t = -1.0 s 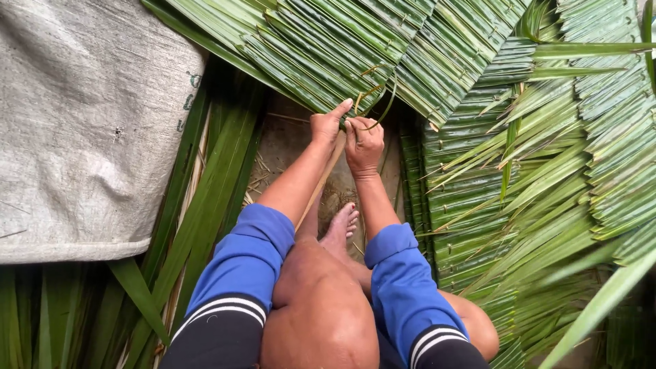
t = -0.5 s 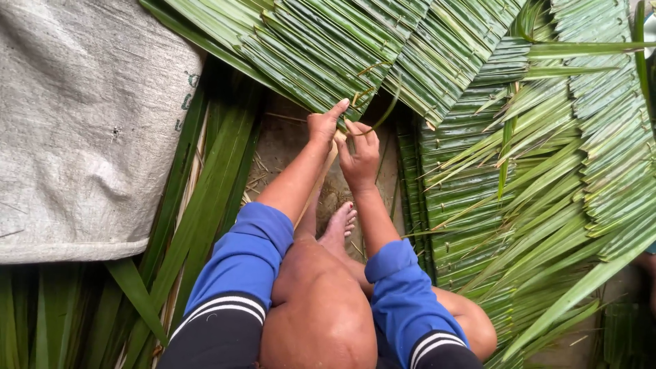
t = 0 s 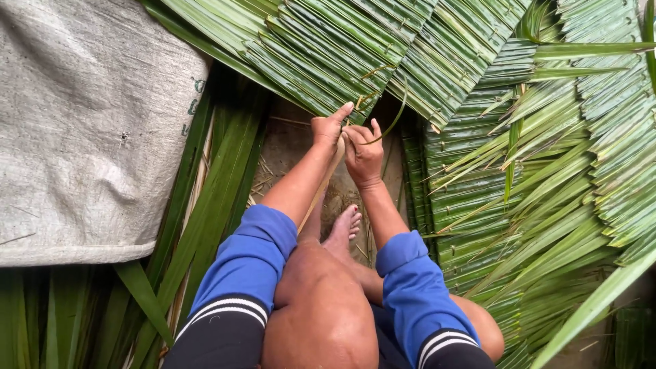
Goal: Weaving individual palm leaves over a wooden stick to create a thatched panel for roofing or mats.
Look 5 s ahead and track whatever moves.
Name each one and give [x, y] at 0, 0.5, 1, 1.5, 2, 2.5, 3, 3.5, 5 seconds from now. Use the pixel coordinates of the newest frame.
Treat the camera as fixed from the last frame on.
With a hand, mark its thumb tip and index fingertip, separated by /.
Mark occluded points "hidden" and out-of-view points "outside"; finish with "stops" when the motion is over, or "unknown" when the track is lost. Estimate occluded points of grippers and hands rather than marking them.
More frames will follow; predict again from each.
thin green stitching strip: [399, 115] [404, 111] [410, 118] [392, 89] [399, 95] [415, 107] [357, 80] [340, 127] [412, 79]
palm leaf panel on a wooden stick: [328, 55] [330, 50] [330, 52] [332, 51] [332, 50] [331, 48] [331, 49] [332, 52] [326, 22]
left hand: [350, 108]/[339, 115] [352, 112]/[341, 115] [350, 110]/[339, 116] [352, 110]/[340, 117] [353, 109]/[343, 118] [354, 107]/[347, 115] [352, 109]/[342, 118] [355, 103]/[343, 109] [271, 137]/[259, 116]
right hand: [342, 133]/[343, 131] [342, 137]/[346, 124] [344, 147]/[342, 145] [344, 134]/[342, 133] [351, 131]/[344, 128] [348, 134]/[341, 122] [351, 127]/[341, 147] [338, 147]/[334, 170] [333, 170]/[336, 159]

